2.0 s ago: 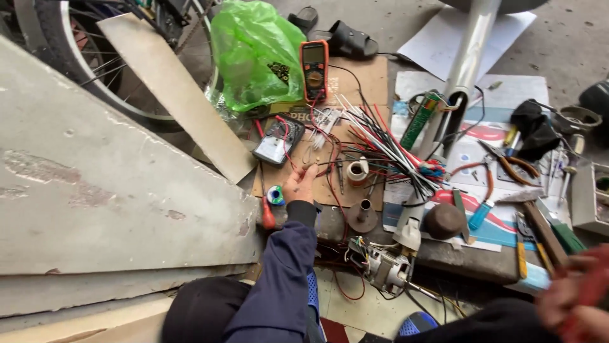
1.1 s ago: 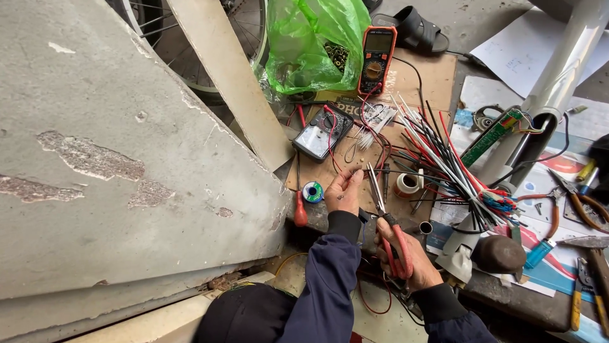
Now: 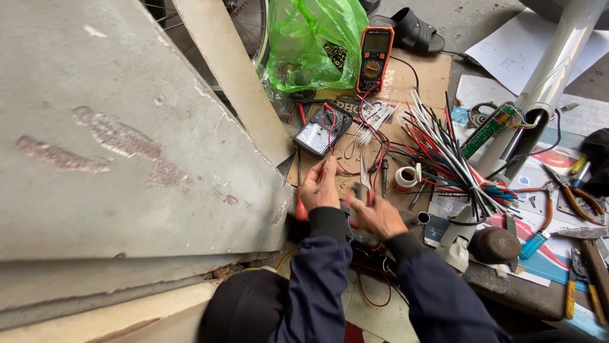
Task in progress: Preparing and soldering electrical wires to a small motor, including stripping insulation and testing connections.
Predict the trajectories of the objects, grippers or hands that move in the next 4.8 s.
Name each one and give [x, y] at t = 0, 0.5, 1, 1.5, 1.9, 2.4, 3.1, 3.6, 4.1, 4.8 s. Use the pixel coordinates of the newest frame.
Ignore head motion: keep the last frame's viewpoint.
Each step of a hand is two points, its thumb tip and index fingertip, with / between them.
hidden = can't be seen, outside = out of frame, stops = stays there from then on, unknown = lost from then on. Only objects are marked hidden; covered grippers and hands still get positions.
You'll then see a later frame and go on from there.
red-handled scissors: [366, 189] [352, 187] stops
yellow-handled wire stripper: [580, 284] [580, 284] [580, 284] [580, 284] [580, 284] [580, 284] [580, 284] [580, 284] [565, 290] [542, 267]
small black capacitor with blue wires: [370, 252] [381, 322] [374, 339] [349, 273] [397, 295] [385, 281] [377, 276] [379, 266] [387, 262] [437, 267]
left hand: [335, 157]/[334, 159] [357, 246]/[357, 274] [356, 257]/[359, 278] [333, 258]/[334, 256] [379, 303]/[387, 284] [374, 281]/[373, 269] [355, 258]/[364, 252] [363, 255]/[375, 247] [381, 253]/[384, 244] [427, 273]/[432, 260]
right hand: [351, 199]/[362, 208] [397, 280]/[382, 271] [370, 330]/[374, 294] [439, 308]/[432, 292] [434, 271]/[434, 261] [404, 275]/[405, 260] [483, 321]/[470, 304] [380, 292]/[388, 285] [581, 282]/[583, 280] [546, 281]/[552, 294]

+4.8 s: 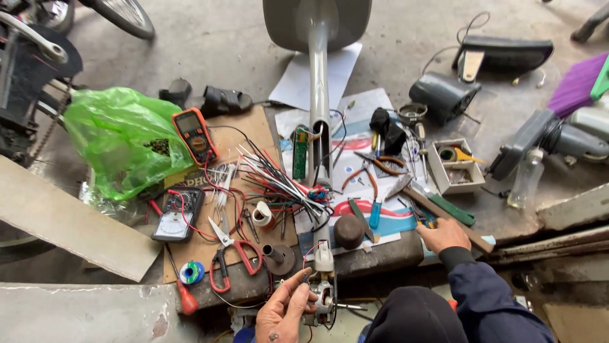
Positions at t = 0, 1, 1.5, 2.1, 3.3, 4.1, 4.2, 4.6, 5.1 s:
yellow-handled wire stripper: [419, 213] [296, 289] [287, 283] [291, 284] [307, 285] [303, 291] [306, 288] [308, 285] [313, 285]
left hand: [302, 289]/[307, 273] [252, 272]/[253, 255] [252, 281]/[252, 266] [263, 283]/[259, 272] [268, 282]/[267, 268] [268, 280]/[265, 266] [267, 280]/[265, 267] [265, 280]/[266, 268] [271, 279]/[271, 270]
right hand: [421, 224]/[434, 231] [290, 305]/[293, 253] [288, 302]/[291, 248] [290, 302]/[293, 250] [308, 294]/[315, 254] [310, 296]/[313, 255] [312, 294]/[317, 255] [325, 292]/[320, 255] [332, 289]/[324, 256]

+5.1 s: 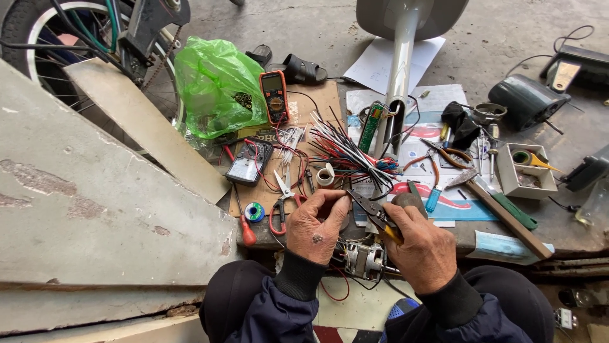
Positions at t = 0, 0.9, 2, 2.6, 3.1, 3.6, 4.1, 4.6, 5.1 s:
yellow-handled wire stripper: [379, 218] [509, 178] [503, 206] stops
small black capacitor with blue wires: hidden [319, 226] [225, 175] [237, 180] [242, 180] hidden hidden hidden hidden
red multimeter probe with lead: hidden hidden [304, 167] [304, 167] [304, 167] [298, 183] [310, 256] [317, 321] [364, 316]
black multimeter probe with lead: hidden hidden hidden hidden [301, 163] [303, 176] [312, 261] [309, 311] [320, 265]
left hand: [346, 204]/[347, 198] [317, 210]/[323, 208] [211, 167]/[221, 166] [225, 187]/[236, 182] [227, 183]/[234, 178] [292, 203]/[296, 210] [276, 199]/[281, 199] [234, 185]/[232, 181] [213, 149]/[215, 146]
right hand: [385, 234]/[386, 203] [497, 190]/[506, 202] [305, 168]/[306, 170] [310, 194]/[316, 194] [291, 141]/[291, 148] [310, 186]/[306, 176] [316, 278]/[315, 271] [308, 314]/[307, 308] [351, 315]/[345, 322]

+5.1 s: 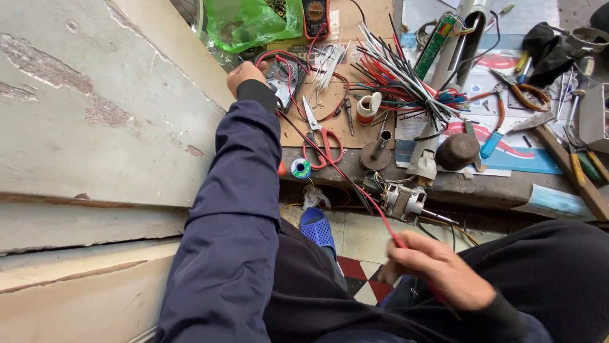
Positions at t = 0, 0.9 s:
red multimeter probe with lead: [409, 255] [352, 65]
black multimeter probe with lead: [366, 202] [355, 59]
left hand: [245, 67]/[247, 63] [267, 99]/[269, 100]
right hand: [397, 253]/[388, 258] [376, 18]/[373, 31]

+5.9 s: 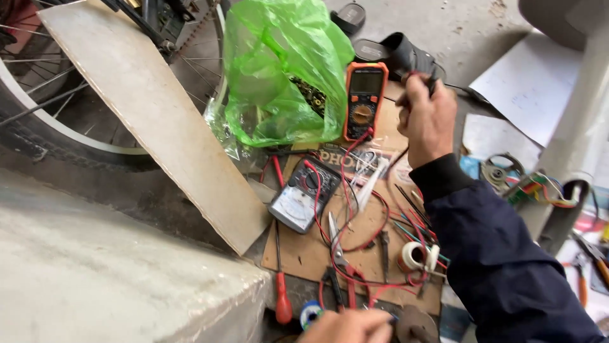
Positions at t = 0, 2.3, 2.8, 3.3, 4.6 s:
red multimeter probe with lead: [407, 88] [370, 117] [379, 113] [388, 106] [365, 308]
black multimeter probe with lead: [428, 86] [368, 115] [376, 111] [394, 104] [399, 323]
right hand: [415, 82]/[408, 83] [361, 118]/[372, 119] [369, 111]/[379, 117] [386, 99]/[379, 108] [372, 328]/[362, 307]

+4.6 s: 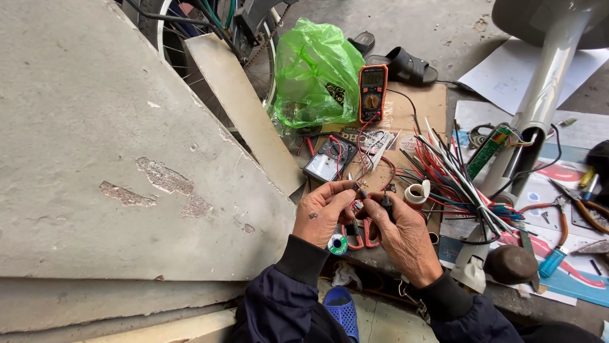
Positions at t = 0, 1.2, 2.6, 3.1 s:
small black capacitor with blue wires: [348, 212] [340, 215] [359, 222] [359, 222]
red multimeter probe with lead: [365, 198] [360, 211] [379, 222] [378, 222]
black multimeter probe with lead: [387, 205] [389, 221] [403, 209] [404, 209]
left hand: [350, 195]/[354, 187] [337, 186]/[334, 182] [367, 198]/[364, 195] [365, 198]/[361, 196]
right hand: [369, 206]/[364, 202] [387, 197]/[374, 185] [404, 184]/[395, 173] [407, 183]/[399, 175]

